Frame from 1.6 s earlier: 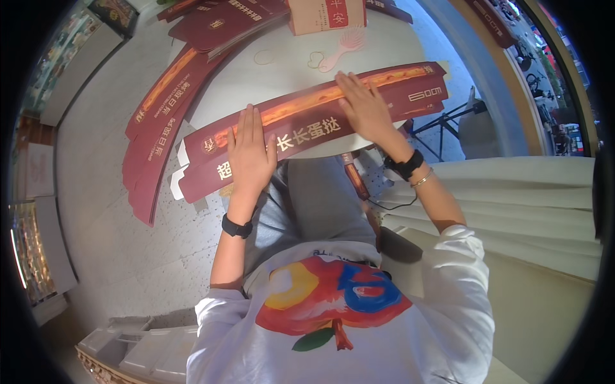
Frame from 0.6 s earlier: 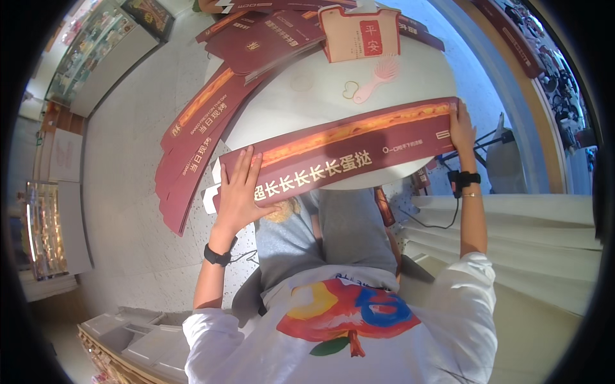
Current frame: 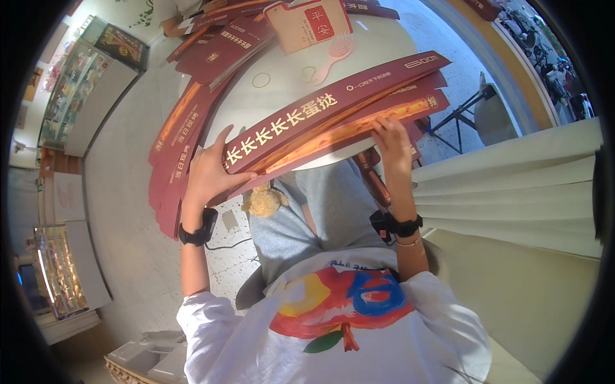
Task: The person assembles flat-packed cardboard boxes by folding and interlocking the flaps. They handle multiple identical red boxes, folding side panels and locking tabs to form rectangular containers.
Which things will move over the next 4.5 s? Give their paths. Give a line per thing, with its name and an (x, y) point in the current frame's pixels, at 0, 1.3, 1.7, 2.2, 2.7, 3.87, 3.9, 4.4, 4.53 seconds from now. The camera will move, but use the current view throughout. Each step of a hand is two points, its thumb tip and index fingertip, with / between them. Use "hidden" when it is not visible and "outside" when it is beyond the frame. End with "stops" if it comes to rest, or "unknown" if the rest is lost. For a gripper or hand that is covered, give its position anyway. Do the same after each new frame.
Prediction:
long red egg tart box: (322, 113) (253, 151) (293, 181) (288, 199) (296, 197) (338, 203) (340, 202) (355, 214) (360, 213)
left hand: (256, 179)/(234, 126) (148, 201)/(165, 147) (202, 176)/(199, 139) (234, 180)/(234, 164) (273, 169)/(254, 135) (363, 185)/(321, 132) (365, 186)/(323, 131) (401, 210)/(358, 127) (406, 213)/(370, 134)
right hand: (392, 126)/(391, 115) (288, 146)/(238, 97) (299, 183)/(256, 125) (267, 194)/(235, 120) (253, 194)/(226, 178) (336, 197)/(291, 187) (339, 196)/(293, 187) (374, 193)/(320, 190) (379, 188)/(323, 186)

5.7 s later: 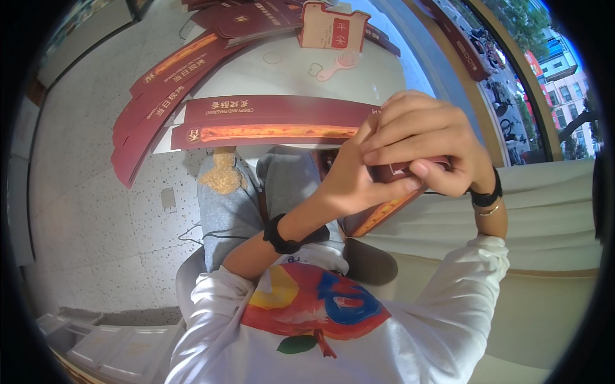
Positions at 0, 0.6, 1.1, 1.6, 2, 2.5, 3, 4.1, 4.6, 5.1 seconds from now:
long red egg tart box: (389, 178) (386, 187) (352, 178) (312, 170) (258, 187) (248, 231) (309, 131) (291, 90) (275, 94) (266, 89)
red cardboard handle sleeve: (251, 17) (251, 17) (251, 17) (251, 17) (251, 17) (251, 17) (251, 17) (251, 17) (248, 11) (233, 16)
left hand: (415, 185)/(410, 126) (402, 197)/(393, 125) (332, 215)/(344, 132) (253, 153)/(282, 106) (224, 167)/(247, 138) (142, 239)/(140, 203) (110, 205)/(111, 168) (150, 131)/(149, 118) (180, 135)/(173, 124) (202, 130)/(185, 113)
right hand: (414, 163)/(379, 156) (399, 218)/(356, 125) (346, 208)/(357, 181) (327, 198)/(333, 105) (271, 217)/(248, 166) (297, 251)/(264, 199) (462, 128)/(477, 122) (373, 102)/(357, 113) (229, 46)/(231, 21) (249, 18)/(254, 15)

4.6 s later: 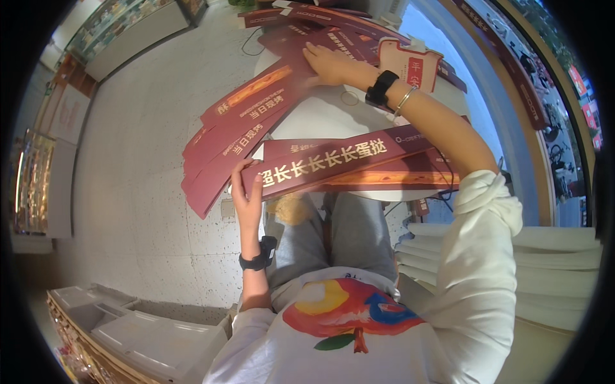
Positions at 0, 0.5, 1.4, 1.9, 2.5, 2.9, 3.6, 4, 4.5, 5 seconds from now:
long red egg tart box: (360, 154) (357, 152) (427, 164) stops
red cardboard handle sleeve: (322, 43) (309, 49) (390, 204) (360, 208) (357, 215) (349, 222) (343, 190) (340, 194) (346, 198) (358, 203)
left hand: (259, 175)/(251, 162) (285, 178)/(268, 161) (342, 231)/(317, 189) (360, 277)/(333, 214) (350, 282)/(331, 216) (343, 287)/(327, 220) (301, 238)/(332, 209) (293, 237)/(333, 216) (308, 270)/(317, 231) (312, 235)/(268, 192)
right hand: (305, 80)/(305, 52) (327, 54)/(331, 51) (383, 236)/(380, 227) (357, 276)/(371, 231) (351, 286)/(365, 238) (343, 290)/(356, 242) (378, 212)/(398, 181) (380, 217)/(397, 187) (383, 217)/(393, 187) (365, 253)/(401, 202)

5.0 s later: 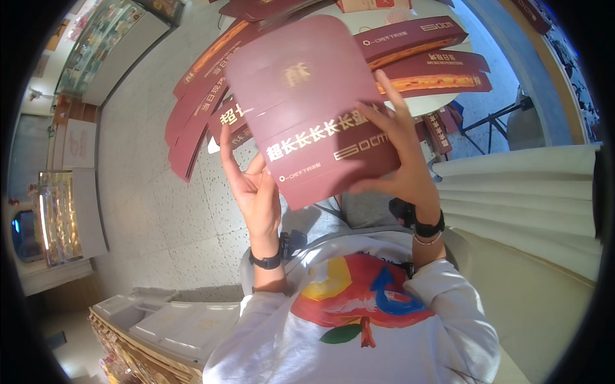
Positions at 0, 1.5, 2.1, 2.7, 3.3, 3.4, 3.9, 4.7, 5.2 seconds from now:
red cardboard handle sleeve: (309, 110) (272, 91) (295, 89) (295, 96) (308, 79) (309, 80) (308, 86) (337, 93) (320, 73)
left hand: (274, 165)/(224, 131) (282, 180)/(207, 143) (324, 189)/(196, 163) (306, 200)/(208, 133) (318, 187)/(208, 121) (318, 183)/(234, 119) (316, 172)/(209, 125) (337, 164)/(324, 110) (303, 134)/(296, 94)
right hand: (350, 181)/(366, 97) (347, 178)/(369, 96) (370, 156)/(379, 93) (358, 188)/(390, 119) (361, 170)/(385, 156) (360, 170)/(384, 155) (353, 167)/(380, 150) (359, 148)/(384, 140) (366, 133)/(357, 102)

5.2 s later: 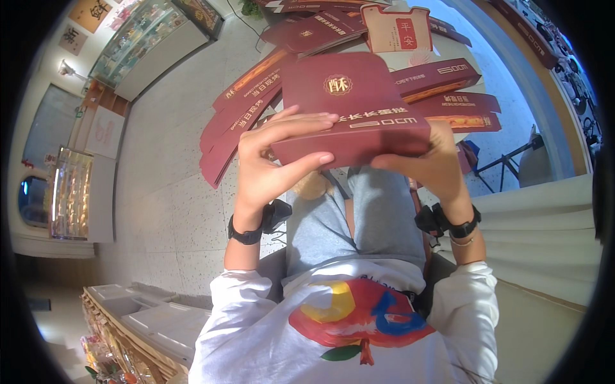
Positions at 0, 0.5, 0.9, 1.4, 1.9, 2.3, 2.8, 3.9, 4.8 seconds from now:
red cardboard handle sleeve: (346, 110) (334, 117) (334, 118) (341, 118) (351, 129) (301, 145) (312, 138) (311, 153) (334, 133)
left hand: (328, 157)/(326, 125) (316, 148)/(312, 126) (319, 156)/(319, 140) (331, 168)/(330, 138) (324, 199)/(300, 178) (319, 216)/(280, 143) (324, 208)/(308, 151) (310, 208)/(303, 181) (306, 193)/(282, 171)
right hand: (377, 162)/(373, 136) (409, 119)/(422, 92) (375, 149)/(367, 136) (362, 161)/(357, 139) (340, 191)/(357, 138) (313, 206)/(316, 150) (327, 201)/(337, 136) (314, 219)/(322, 157) (353, 194)/(332, 169)

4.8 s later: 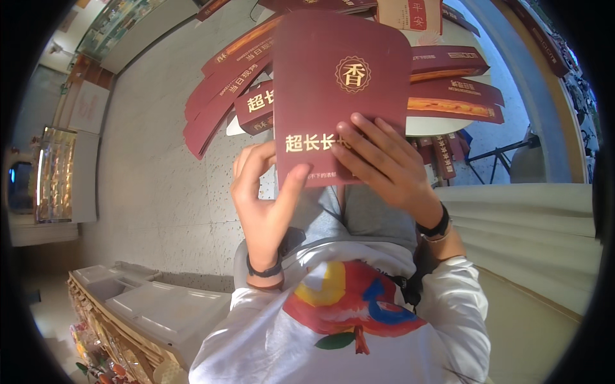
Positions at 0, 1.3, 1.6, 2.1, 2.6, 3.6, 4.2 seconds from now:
red cardboard handle sleeve: (341, 101) (347, 105) (336, 103) (321, 110) (324, 119) (344, 110) (336, 112)
left hand: (304, 166)/(277, 141) (281, 156)/(255, 131) (315, 160)/(268, 117) (305, 163)/(260, 123) (308, 172)/(292, 138) (324, 168)/(306, 136) (323, 184)/(310, 163)
right hand: (357, 171)/(338, 141) (380, 157)/(425, 106) (383, 150)/(415, 103) (381, 158)/(403, 139) (367, 170)/(374, 125) (365, 175)/(365, 148) (364, 177)/(358, 155)

